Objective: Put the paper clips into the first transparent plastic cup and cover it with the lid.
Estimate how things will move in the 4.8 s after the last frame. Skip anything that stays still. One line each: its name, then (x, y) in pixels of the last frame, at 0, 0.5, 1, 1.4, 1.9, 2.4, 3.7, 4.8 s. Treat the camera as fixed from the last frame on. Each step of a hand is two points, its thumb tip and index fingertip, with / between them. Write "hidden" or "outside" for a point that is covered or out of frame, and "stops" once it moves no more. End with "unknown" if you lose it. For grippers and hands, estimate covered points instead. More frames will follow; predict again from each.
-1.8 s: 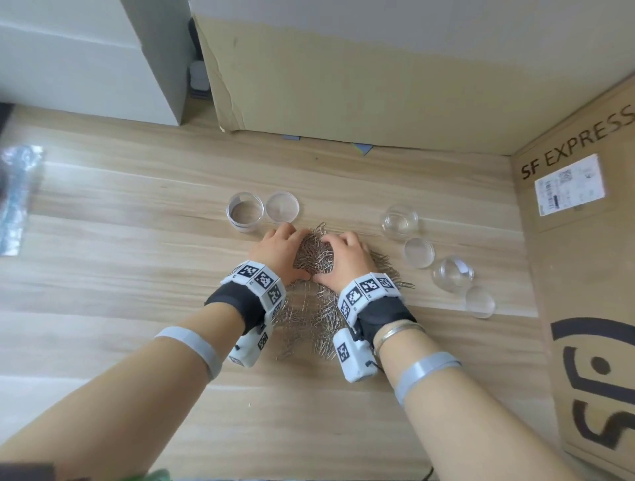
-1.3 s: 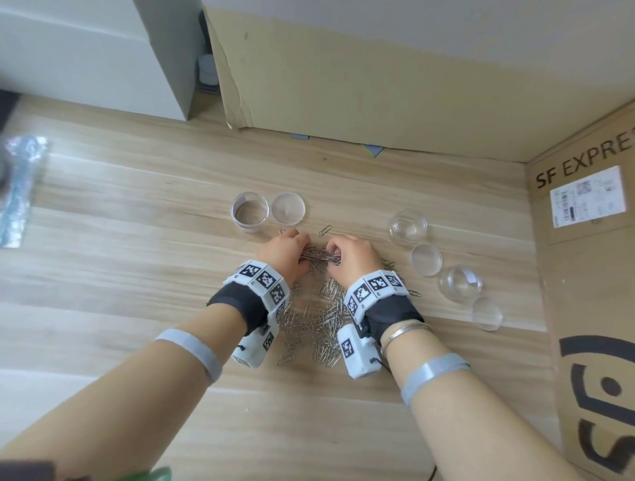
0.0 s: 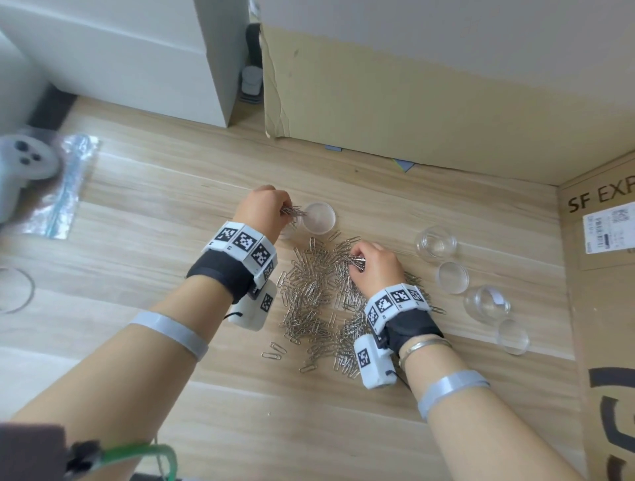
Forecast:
transparent plastic cup: (285, 220) (285, 220) (286, 222) (281, 225) (285, 223) (286, 221) (286, 223) (293, 241)
bunch of paper clips: (356, 262) (357, 260) (314, 208) (292, 216) (285, 222) hidden hidden hidden
left hand: (289, 211)/(288, 202) (281, 198)/(288, 192) (281, 243)/(276, 201) (285, 244)/(275, 207) (286, 243)/(277, 206) (286, 242)/(275, 205) (286, 243)/(277, 205) (288, 264)/(284, 218)
right hand: (352, 264)/(350, 254) (354, 263)/(352, 252) (306, 212)/(305, 200) (295, 218)/(286, 209) (290, 201)/(284, 190) (321, 226)/(324, 214) (302, 218)/(303, 219) (329, 279)/(321, 268)

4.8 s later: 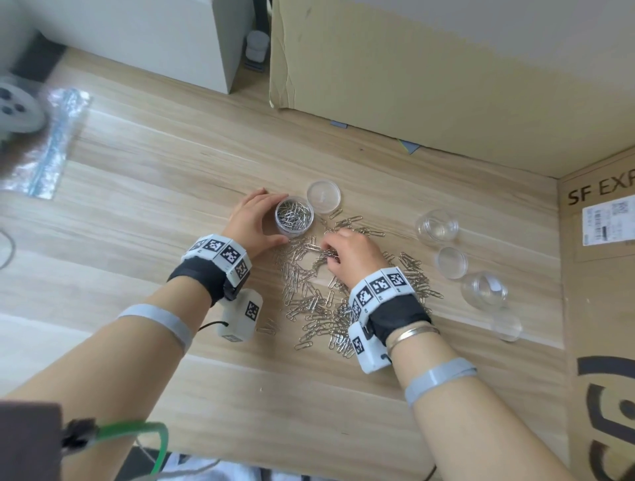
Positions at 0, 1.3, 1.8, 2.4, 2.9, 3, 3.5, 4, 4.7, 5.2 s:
bunch of paper clips: hidden hidden hidden hidden (347, 260) (349, 261) (353, 252) (354, 250) (306, 203) (294, 213)
left hand: (287, 240)/(284, 193) (282, 252)/(261, 223) (313, 283)/(308, 257) (332, 279)/(338, 234) (322, 260)/(331, 246) (322, 259)/(331, 247) (313, 218)/(317, 209) (303, 211)/(303, 198) (256, 212)/(273, 199) (265, 217)/(272, 211)
right hand: (328, 256)/(321, 245) (347, 222)/(341, 225) (355, 253)/(343, 242) (348, 274)/(349, 243) (349, 266)/(344, 258) (350, 265)/(346, 259) (351, 258)/(347, 253) (348, 254)/(344, 251) (304, 208)/(297, 203) (305, 196)/(302, 197)

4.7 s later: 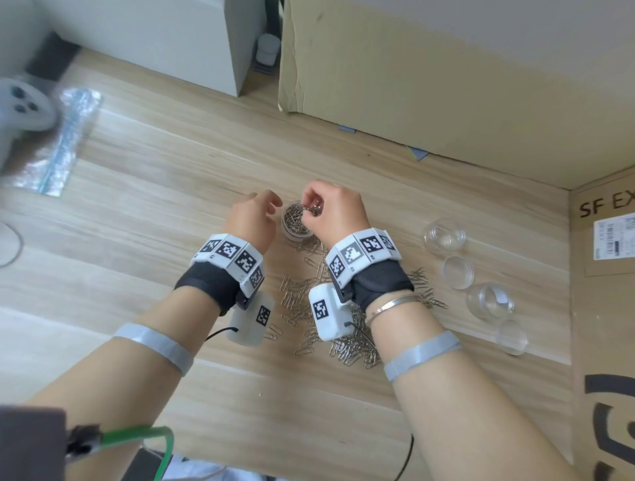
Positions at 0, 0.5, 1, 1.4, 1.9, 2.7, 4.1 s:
bunch of paper clips: (312, 208) (299, 217) hidden hidden hidden hidden hidden
left hand: (261, 216)/(278, 202) (270, 221)/(277, 215) (283, 246)/(295, 248) (314, 279)/(322, 257) (327, 286)/(335, 248) (328, 257)/(328, 253) (283, 196)/(292, 186)
right hand: (309, 213)/(302, 208) (311, 201)/(307, 202) (346, 244)/(331, 235) (343, 260)/(342, 249) (344, 288)/(340, 252) (355, 261)/(348, 251) (339, 242)/(339, 236)

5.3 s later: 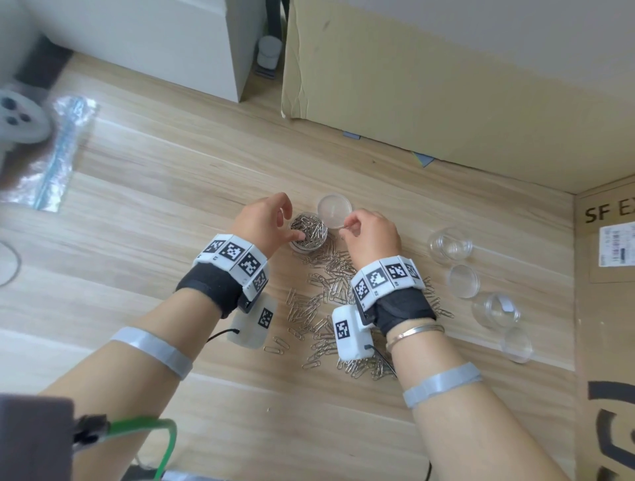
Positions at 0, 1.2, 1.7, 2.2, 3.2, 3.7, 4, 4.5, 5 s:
transparent plastic cup: (308, 232) (305, 233) (305, 232) (305, 232) (306, 234) (306, 233) (306, 233) (307, 225) (316, 222)
round translucent lid: (334, 210) (334, 210) (334, 210) (334, 210) (335, 211) (322, 204) (321, 205) (338, 218) (324, 217)
left hand: (305, 234)/(287, 218) (304, 259)/(302, 212) (304, 260)/(302, 213) (305, 260)/(302, 212) (306, 260)/(301, 212) (308, 259)/(302, 213) (306, 260)/(301, 214) (310, 250)/(298, 204) (324, 248)/(314, 202)
right hand: (342, 228)/(344, 223) (335, 262)/(331, 258) (326, 225)/(322, 223) (317, 222)/(314, 218) (329, 229)/(342, 193) (328, 222)/(332, 172) (320, 218)/(316, 173) (338, 235)/(326, 173) (313, 238)/(314, 187)

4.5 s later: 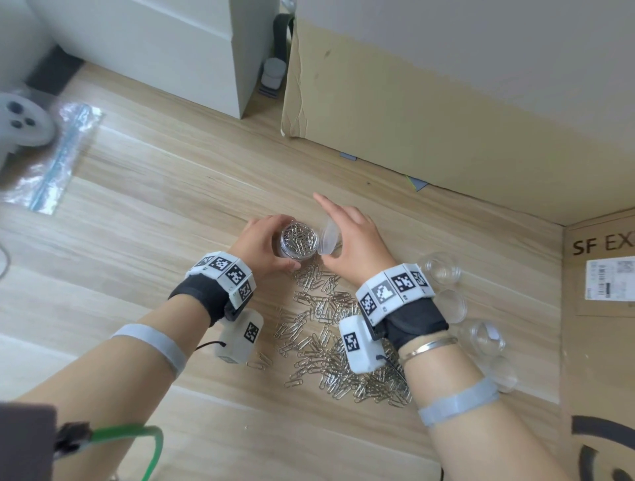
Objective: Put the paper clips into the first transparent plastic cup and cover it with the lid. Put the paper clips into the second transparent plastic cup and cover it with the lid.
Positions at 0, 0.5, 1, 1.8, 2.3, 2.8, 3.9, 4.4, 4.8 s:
transparent plastic cup: (299, 241) (308, 239) (311, 241) (316, 242) (320, 243) (323, 247) (340, 192) (335, 175) (334, 176)
round translucent lid: (329, 237) (314, 235) (317, 238) (321, 240) (326, 241) (328, 245) (344, 188) (337, 171) (337, 172)
left hand: (300, 267)/(292, 220) (313, 266)/(307, 219) (314, 271)/(309, 225) (317, 273)/(316, 228) (321, 271)/(323, 229) (321, 276)/(324, 233) (341, 216)/(332, 176) (329, 196)/(328, 157) (330, 198)/(336, 142)
right hand: (328, 253)/(319, 192) (303, 255)/(307, 206) (306, 259)/(305, 212) (311, 265)/(312, 219) (315, 269)/(321, 218) (322, 272)/(323, 224) (361, 182)/(360, 169) (359, 176)/(357, 163) (380, 194)/(372, 178)

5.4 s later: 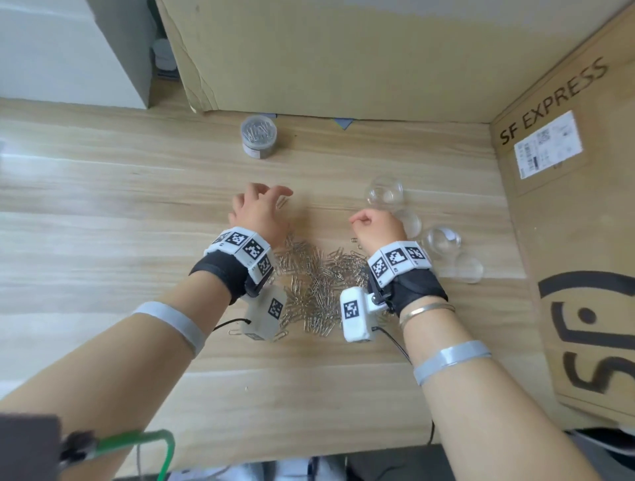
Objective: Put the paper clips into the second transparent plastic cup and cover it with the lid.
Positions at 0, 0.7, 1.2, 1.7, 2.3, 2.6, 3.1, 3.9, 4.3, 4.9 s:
bunch of paper clips: hidden hidden hidden (358, 250) (389, 208) (393, 186) (383, 192) hidden hidden hidden
bunch of paper clips: hidden hidden hidden (336, 246) (332, 245) (333, 245) (334, 237) (371, 184) (368, 191) (364, 200)
left hand: (283, 215)/(289, 190) (345, 296)/(347, 245) (336, 282)/(340, 226) (335, 248)/(342, 234) (331, 243)/(337, 235) (329, 242)/(336, 236) (333, 229)/(340, 224) (376, 181)/(378, 179) (381, 186)/(381, 175) (336, 160)/(353, 155)
right hand: (358, 217)/(346, 219) (364, 259)/(362, 258) (345, 293)/(352, 234) (359, 256)/(355, 248) (382, 215)/(380, 210) (394, 191)/(392, 185) (392, 167)/(384, 171) (394, 179)/(383, 183) (401, 178)/(389, 183) (399, 186)/(364, 166)

